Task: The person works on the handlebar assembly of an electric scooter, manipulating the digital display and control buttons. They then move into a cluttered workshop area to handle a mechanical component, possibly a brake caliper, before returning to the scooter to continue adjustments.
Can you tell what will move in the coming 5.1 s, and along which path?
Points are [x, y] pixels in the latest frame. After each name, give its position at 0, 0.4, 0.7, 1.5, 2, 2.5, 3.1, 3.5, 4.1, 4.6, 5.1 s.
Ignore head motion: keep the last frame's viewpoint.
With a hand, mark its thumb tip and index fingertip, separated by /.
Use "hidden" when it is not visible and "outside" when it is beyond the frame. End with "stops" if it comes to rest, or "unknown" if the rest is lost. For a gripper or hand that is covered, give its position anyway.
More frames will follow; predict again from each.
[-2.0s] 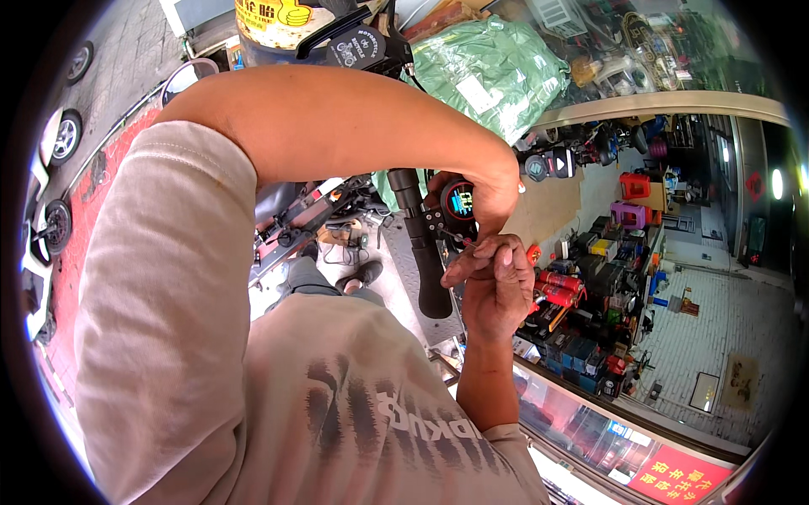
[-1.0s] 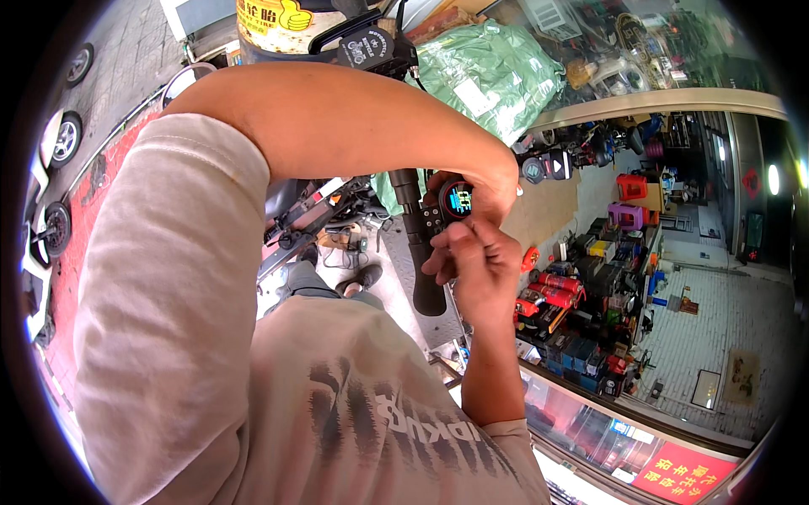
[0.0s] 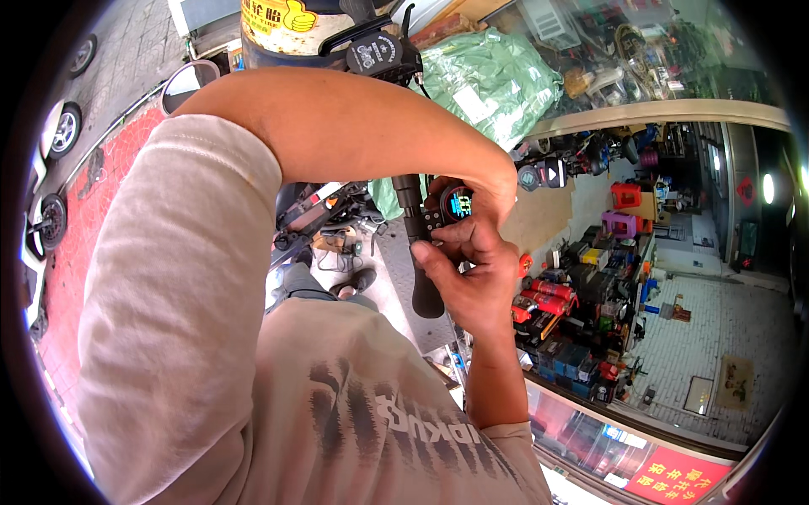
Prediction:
thin metal hex key: [437, 244] [435, 248] [455, 247] hidden hidden hidden [475, 169] [488, 175] [462, 238] [459, 213] [463, 212]
left hand: [461, 240]/[448, 228] [472, 245]/[457, 229] [519, 191]/[487, 183] [425, 216]/[418, 195] [430, 208]/[425, 187] [430, 207]/[428, 193] [430, 204]/[431, 194] [434, 200]/[429, 192] [431, 199]/[434, 195] [428, 194]/[436, 193] [436, 192]/[440, 192]
right hand: [415, 249]/[442, 243] [418, 242]/[440, 244] [453, 249]/[467, 242] [485, 204]/[477, 199] [446, 194]/[437, 192] [450, 200]/[449, 200] [473, 180]/[480, 165] [501, 180]/[501, 168] [487, 265]/[480, 255] [469, 221]/[476, 214] [485, 211]/[491, 204]

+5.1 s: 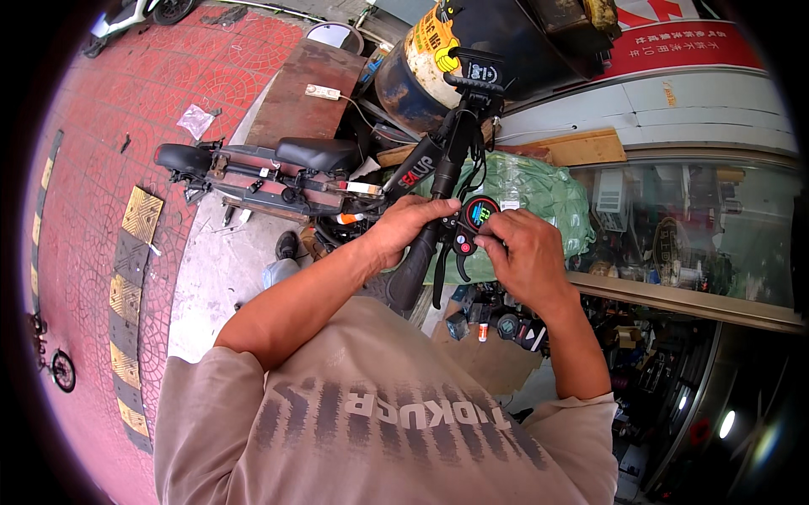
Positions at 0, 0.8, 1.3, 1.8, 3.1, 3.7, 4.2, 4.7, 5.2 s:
thin metal hex key: [468, 229] [501, 198] [510, 209] [487, 261] hidden hidden [440, 314] [429, 322] [404, 318]
left hand: [457, 203]/[455, 219] [462, 211]/[459, 219] [463, 212]/[456, 221] [459, 213]/[455, 221] [439, 207]/[437, 218] [441, 198]/[441, 214] [445, 228]/[438, 215] [442, 222]/[432, 212] [440, 223]/[429, 213]
right hand: [485, 241]/[495, 237] [490, 211]/[508, 195] [511, 219]/[524, 208] [493, 280]/[507, 279] [520, 255]/[511, 254] [461, 233]/[457, 232] [434, 318]/[430, 316] [415, 332]/[413, 329] [407, 326]/[405, 324]

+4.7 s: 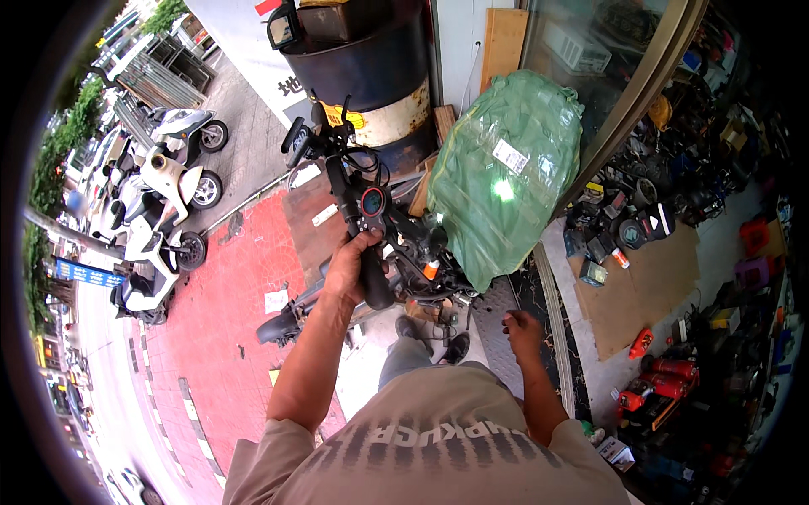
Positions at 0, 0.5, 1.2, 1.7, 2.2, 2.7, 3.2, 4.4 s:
thin metal hex key: [514, 298] [490, 312] [494, 315] hidden hidden hidden hidden hidden
spare black throttle display unit with lever and clamp: [357, 292] [357, 292] [357, 292] [357, 292] [357, 292] [357, 292] [360, 291] [332, 298]
left hand: [376, 231]/[376, 230] [375, 233]/[375, 232] [377, 231]/[375, 229] [363, 279]/[379, 282] [347, 352]/[347, 355] [356, 324]/[357, 317] [373, 301]/[372, 292] [328, 308]/[321, 289]
right hand: [506, 316]/[507, 315] [495, 317]/[496, 315] [495, 317]/[496, 316] [510, 327]/[509, 310] [472, 328]/[474, 332] [392, 322]/[393, 335] [438, 352]/[435, 366] [356, 296]/[357, 304]

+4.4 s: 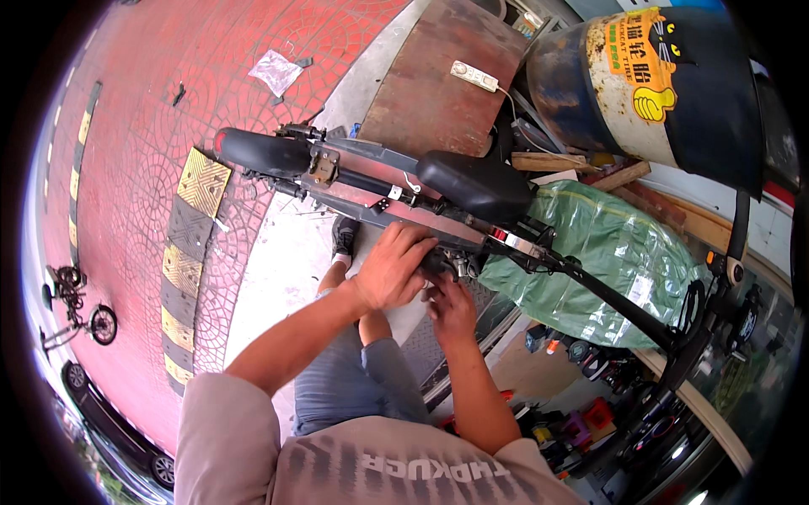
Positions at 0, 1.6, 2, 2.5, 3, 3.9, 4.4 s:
thin metal hex key: hidden hidden hidden [326, 350] [447, 403] [427, 482] hidden
spare black throttle display unit with lever and clamp: [432, 261] [284, 293] [291, 346] [299, 367] [350, 377] [388, 372] [429, 322]
left hand: [416, 273]/[434, 239] [289, 282]/[300, 272] [279, 330]/[294, 307] [319, 362]/[323, 329] [370, 382]/[381, 342] [418, 382]/[425, 358] [452, 341]/[444, 327]
right hand: [455, 277]/[438, 273] [372, 250]/[377, 231] [358, 328]/[332, 302] [358, 381]/[331, 361] [472, 422]/[479, 399] [468, 492]/[468, 481] [443, 490]/[443, 446]

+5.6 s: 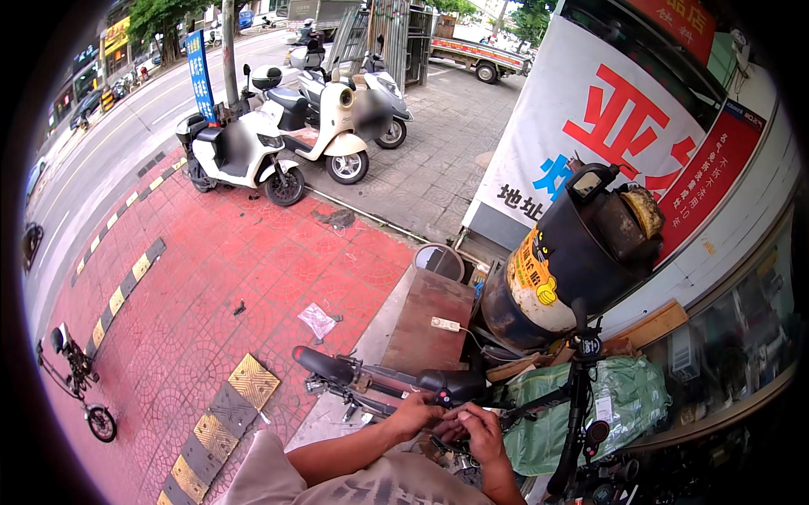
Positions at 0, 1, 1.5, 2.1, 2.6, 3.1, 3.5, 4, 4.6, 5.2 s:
thin metal hex key: hidden [451, 417] [426, 421] [438, 418] [450, 409] hidden hidden hidden hidden hidden
spare black throttle display unit with lever and clamp: [445, 403] [446, 399] [436, 398] [426, 409] [425, 410] [429, 405] [437, 410] [472, 453] outside outside
left hand: [442, 413]/[448, 405] [453, 407]/[454, 403] [439, 406]/[443, 401] [433, 403]/[436, 402] [430, 403]/[435, 401] [433, 408]/[436, 405] [443, 415]/[444, 412] [471, 465]/[466, 465] outside outside
right hand: [457, 419]/[448, 420] [464, 405]/[466, 410] [447, 429]/[442, 418] [445, 423]/[456, 422] [457, 409]/[462, 412] [433, 420]/[435, 423] [447, 428]/[448, 427] [480, 476]/[476, 477] outside outside

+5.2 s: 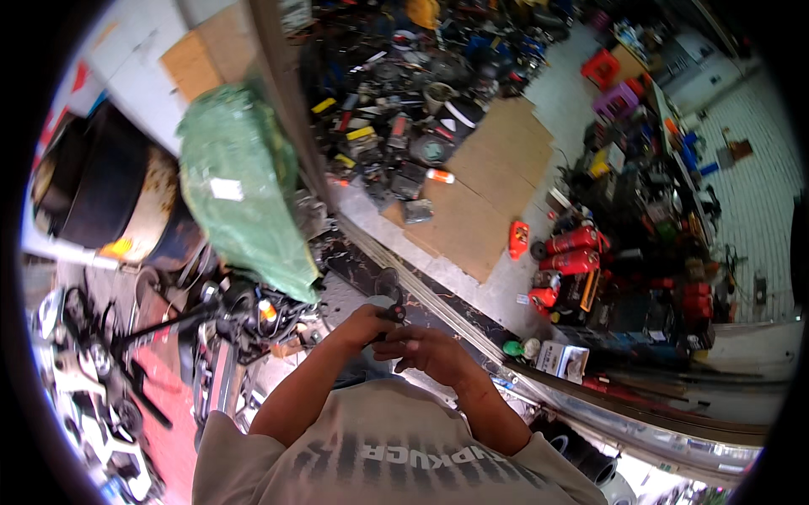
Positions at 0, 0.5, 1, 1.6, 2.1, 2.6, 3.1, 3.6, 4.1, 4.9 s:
thin metal hex key: hidden [506, 215] [567, 146] [603, 102] [624, 80] [626, 54] hidden hidden hidden [611, 2]
spare black throttle display unit with lever and clamp: [393, 317] [477, 202] [529, 153] [592, 93] [631, 82] [631, 55] [628, 35] [626, 34] [621, 24] [603, 3]
left hand: [397, 326]/[398, 325] [486, 210]/[480, 213] [533, 149]/[531, 156] [589, 80]/[591, 92] [604, 55]/[601, 63] [589, 41]/[587, 44] [616, 25]/[613, 26] [628, 34]/[625, 35] [617, 18]/[621, 25] outside/[604, 4]
right hand: [409, 338]/[395, 335] [526, 215]/[517, 225] [612, 159]/[605, 165] [601, 105]/[602, 109] [636, 91]/[630, 85] [637, 63]/[633, 60] [634, 42]/[632, 41] [631, 39]/[629, 41] [623, 25]/[625, 26] [614, 7]/[612, 5]

